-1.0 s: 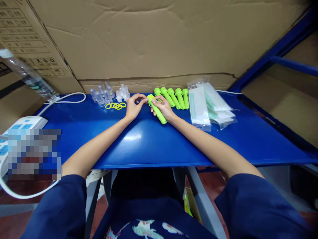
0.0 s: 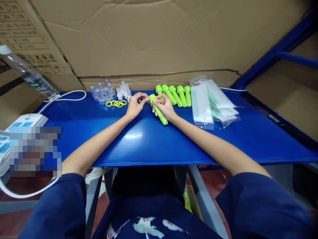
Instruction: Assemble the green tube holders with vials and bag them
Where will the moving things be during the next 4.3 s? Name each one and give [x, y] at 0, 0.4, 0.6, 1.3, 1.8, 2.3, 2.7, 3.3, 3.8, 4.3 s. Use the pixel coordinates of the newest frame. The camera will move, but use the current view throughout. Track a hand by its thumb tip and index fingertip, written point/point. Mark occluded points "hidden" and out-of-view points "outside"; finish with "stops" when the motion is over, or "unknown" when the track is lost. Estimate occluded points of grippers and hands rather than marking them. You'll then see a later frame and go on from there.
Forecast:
left hand: [149, 98]/[149, 100] [149, 99]/[149, 101] [149, 100]/[149, 102] [153, 96]/[151, 94] [154, 97]/[151, 93] [154, 95]/[150, 91] [152, 95]/[149, 93] [153, 96]/[149, 95] stops
right hand: [152, 100]/[157, 99] [151, 99]/[157, 99] [150, 99]/[158, 99] [150, 97]/[158, 91] [147, 100]/[156, 93] [149, 98]/[159, 93] [153, 94]/[154, 96] [146, 103]/[154, 97] [148, 99]/[152, 95] [149, 100]/[155, 96]

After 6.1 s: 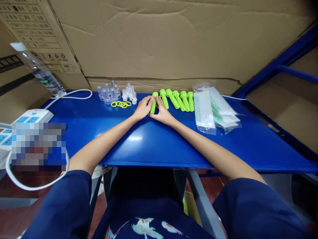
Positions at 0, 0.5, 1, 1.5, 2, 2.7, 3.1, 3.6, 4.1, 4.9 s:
green tube holder: [154, 103] [154, 99] [155, 98] [155, 96] [160, 95] stops
green tube holder: [164, 99] [164, 99] [164, 99] [164, 99] [165, 96] [165, 111] [166, 112] [163, 111] [160, 113] [160, 113]
yellow ring: [128, 104] [128, 104] [129, 104] hidden hidden [156, 110] [152, 105] [149, 100] [152, 99] [153, 99]
left hand: [153, 98]/[157, 99] [150, 105]/[151, 101] [146, 110]/[143, 108] [145, 109]/[142, 107] [155, 110]/[154, 110] [153, 112]/[159, 108] [151, 106]/[155, 104] [148, 100]/[149, 97] [152, 100]/[154, 97] [151, 99]/[156, 98]
right hand: [146, 116]/[152, 96] [149, 109]/[154, 100] [156, 110]/[155, 100] [155, 109]/[153, 101] [163, 103]/[163, 102] [161, 107]/[164, 100] [162, 108]/[166, 102] [158, 104]/[160, 92] [152, 109]/[153, 100] [150, 107]/[155, 100]

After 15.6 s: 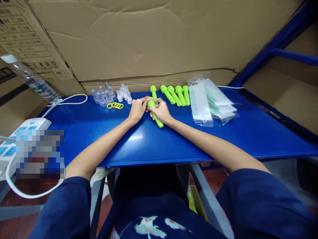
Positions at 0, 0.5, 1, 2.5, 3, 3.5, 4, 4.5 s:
yellow ring: [151, 102] [151, 101] [151, 102] [154, 101] [153, 100] [154, 99] stops
right hand: [143, 107]/[152, 101] [144, 106]/[151, 98] [144, 106]/[154, 100] [145, 100]/[150, 100] [144, 99]/[154, 102] [147, 99]/[156, 97] [147, 99]/[156, 97] [147, 98]/[159, 95]

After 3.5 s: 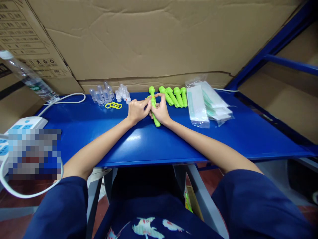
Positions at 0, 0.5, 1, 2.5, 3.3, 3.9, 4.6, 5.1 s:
green tube holder: [155, 112] [155, 112] [155, 109] [155, 109] [153, 104] [155, 107] stops
left hand: [150, 102]/[150, 102] [151, 102]/[151, 103] [148, 98]/[150, 97] [146, 99]/[146, 100] [149, 96]/[145, 95] [151, 99]/[147, 98] [152, 98]/[148, 98] [151, 98]/[147, 95]

